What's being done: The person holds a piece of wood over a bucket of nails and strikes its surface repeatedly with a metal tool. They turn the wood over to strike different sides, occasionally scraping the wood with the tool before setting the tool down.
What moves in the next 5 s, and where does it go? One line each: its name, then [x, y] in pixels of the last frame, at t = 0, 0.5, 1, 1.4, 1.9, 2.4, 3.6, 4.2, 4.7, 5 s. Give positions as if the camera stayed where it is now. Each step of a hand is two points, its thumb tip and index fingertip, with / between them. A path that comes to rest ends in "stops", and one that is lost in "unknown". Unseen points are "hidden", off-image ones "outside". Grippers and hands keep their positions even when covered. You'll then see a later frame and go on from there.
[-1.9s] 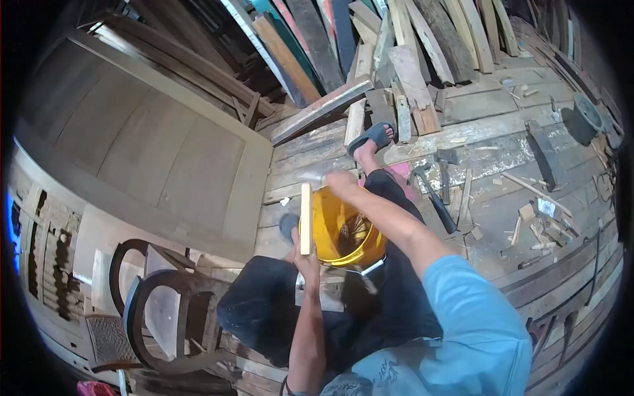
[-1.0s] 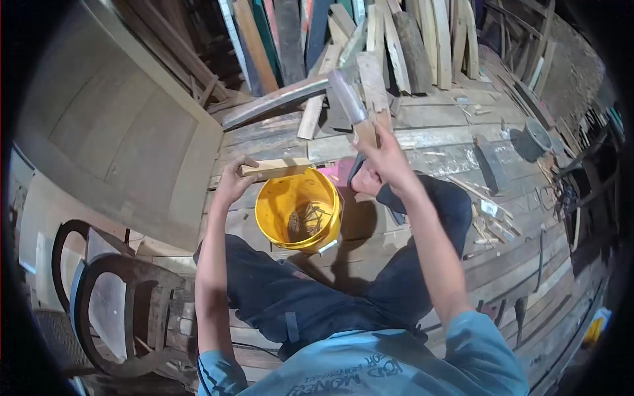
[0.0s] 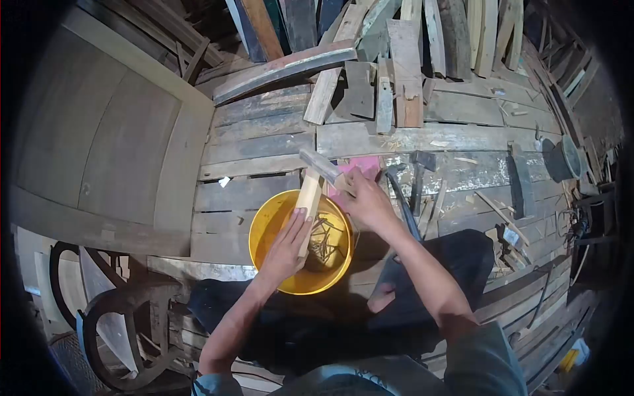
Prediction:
short pale wood block: [306, 210] [292, 200] [294, 194] [286, 196] [333, 215] [332, 229] [327, 234] [336, 232] [304, 211] [279, 224]
metal blade with wooden handle: [326, 169] [311, 151] [300, 173] [300, 182] [335, 191] [331, 194] [335, 219] [358, 219] [372, 171] [324, 162]
left hand: [302, 249]/[310, 217] [291, 228]/[284, 225] [291, 206]/[300, 206] [275, 207]/[278, 210] [330, 234]/[319, 236] [329, 229]/[327, 231] [321, 230]/[316, 235] [346, 240]/[333, 224] [313, 220]/[297, 200] [277, 242]/[256, 223]
right hand: [343, 191]/[353, 180] [319, 172]/[326, 160] [322, 187]/[325, 175] [321, 201]/[333, 192] [345, 211]/[357, 203] [341, 215]/[345, 203] [348, 241]/[362, 237] [367, 245]/[375, 242] [374, 205]/[378, 199] [321, 188]/[325, 178]

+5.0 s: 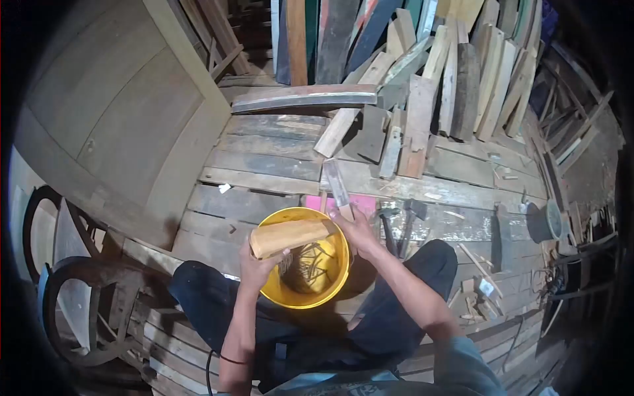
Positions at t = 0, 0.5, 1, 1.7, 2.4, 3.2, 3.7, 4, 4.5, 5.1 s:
short pale wood block: [290, 236] [306, 246] [310, 226] [306, 208] [307, 205] stops
metal blade with wooden handle: [339, 190] [306, 174] [326, 181] [320, 190] [327, 190] [326, 193] [333, 187] [326, 193] [314, 211] [323, 196]
left hand: [286, 252]/[268, 231] [293, 272]/[291, 260] [303, 234]/[298, 229] [309, 229]/[309, 224] [309, 226]/[305, 228] [316, 232]/[308, 228] [316, 236]/[310, 227] [317, 235]/[310, 228] [321, 238]/[310, 224] [316, 237]/[305, 221]
right hand: [332, 212]/[335, 205] [313, 204]/[315, 193] [340, 200]/[348, 192] [336, 210]/[347, 206] [341, 209]/[350, 203] [345, 209]/[351, 199] [350, 205]/[355, 196] [349, 207]/[349, 200] [343, 220]/[341, 209] [350, 210]/[344, 198]

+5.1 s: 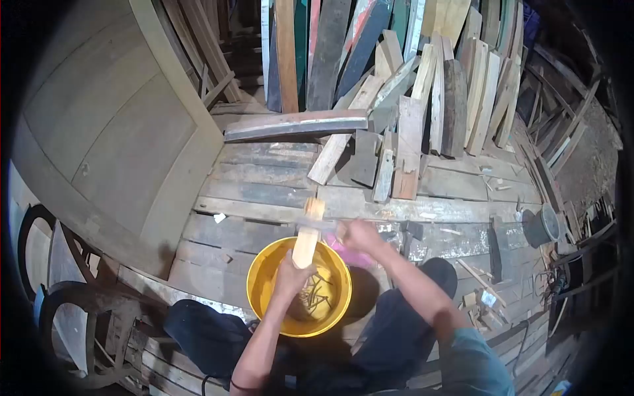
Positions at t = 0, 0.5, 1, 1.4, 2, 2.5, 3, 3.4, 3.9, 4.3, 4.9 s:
metal blade with wooden handle: [320, 225] [316, 224] [324, 207] [320, 210] [318, 219] [311, 231] [314, 225] [311, 231] [321, 215] [322, 214] [318, 222]
left hand: [315, 266]/[304, 250] [294, 259]/[281, 248] [295, 260]/[283, 245] [310, 260]/[303, 254] [315, 261]/[307, 254] [312, 259]/[303, 251] [313, 258]/[303, 249] [311, 258]/[302, 247] [309, 258]/[305, 254] stops
right hand: [348, 237]/[341, 225] [341, 233]/[341, 220] [341, 229]/[342, 209] [338, 230]/[338, 214] [344, 231]/[349, 220] [337, 238]/[340, 227] [336, 236]/[338, 222] [336, 241]/[332, 228] [341, 237]/[339, 223] [343, 233]/[341, 221] [340, 240]/[337, 225]

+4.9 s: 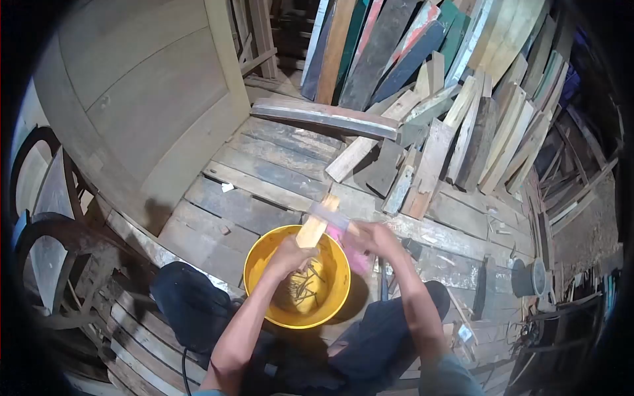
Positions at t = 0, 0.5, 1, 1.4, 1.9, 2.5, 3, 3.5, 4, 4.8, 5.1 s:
metal blade with wooden handle: [334, 218] [335, 216] [327, 231] [342, 208] [341, 211] [345, 211] [331, 226] [345, 208] [333, 231] [330, 226] [322, 234]
right hand: [351, 241]/[351, 226] [351, 239]/[353, 225] [348, 245]/[346, 227] [355, 228]/[358, 215] [354, 237]/[358, 220] [353, 233]/[363, 222] [352, 239]/[356, 229] [361, 236]/[363, 221] [354, 235]/[359, 225] [354, 240]/[358, 225] [350, 242]/[347, 232]

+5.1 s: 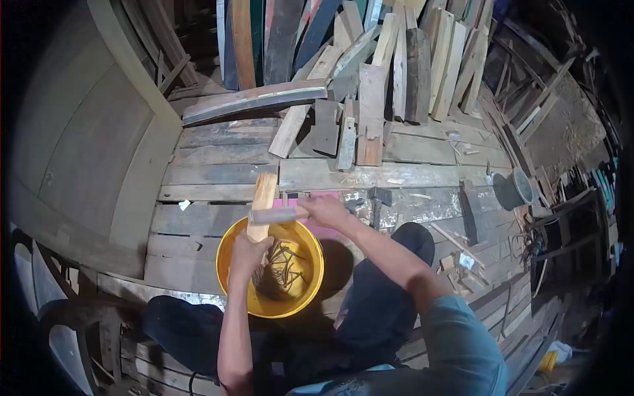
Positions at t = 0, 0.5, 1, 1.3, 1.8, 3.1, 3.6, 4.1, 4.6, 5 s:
metal blade with wooden handle: [277, 215] [281, 184] [281, 192] [284, 186] [267, 220] [279, 200] [268, 212] [283, 181] [269, 214] [282, 182]
right hand: [307, 212]/[301, 203] [314, 202]/[310, 190] [311, 205]/[308, 196] [311, 206]/[306, 195] [304, 215]/[295, 208] [313, 201]/[306, 191] [305, 211]/[302, 199] [313, 199]/[308, 190] [306, 210]/[299, 201] [311, 193]/[310, 185]

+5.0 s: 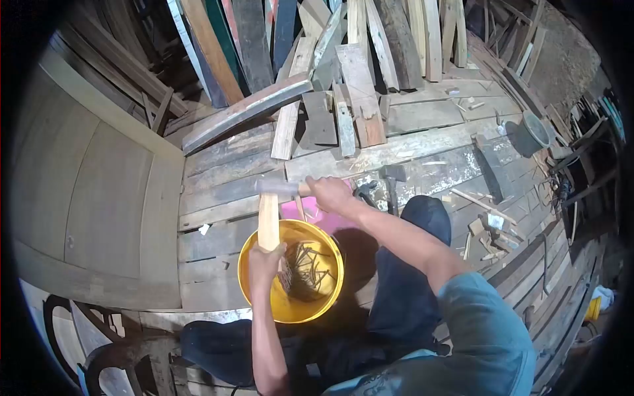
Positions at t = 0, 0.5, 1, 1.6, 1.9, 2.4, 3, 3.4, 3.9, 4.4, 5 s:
metal blade with wooden handle: [282, 187] [276, 230] [281, 185] [286, 184] [289, 178] [274, 214] [277, 224] [286, 194] [278, 222] [281, 197] [286, 190]
right hand: [314, 191]/[311, 183] [305, 214]/[298, 211] [315, 196]/[307, 189] [316, 196]/[309, 190] [322, 189]/[314, 178] [312, 209]/[305, 200] [313, 212]/[302, 208] [319, 195]/[311, 189] [314, 213]/[303, 206] [317, 205]/[310, 196] [321, 202]/[315, 191]

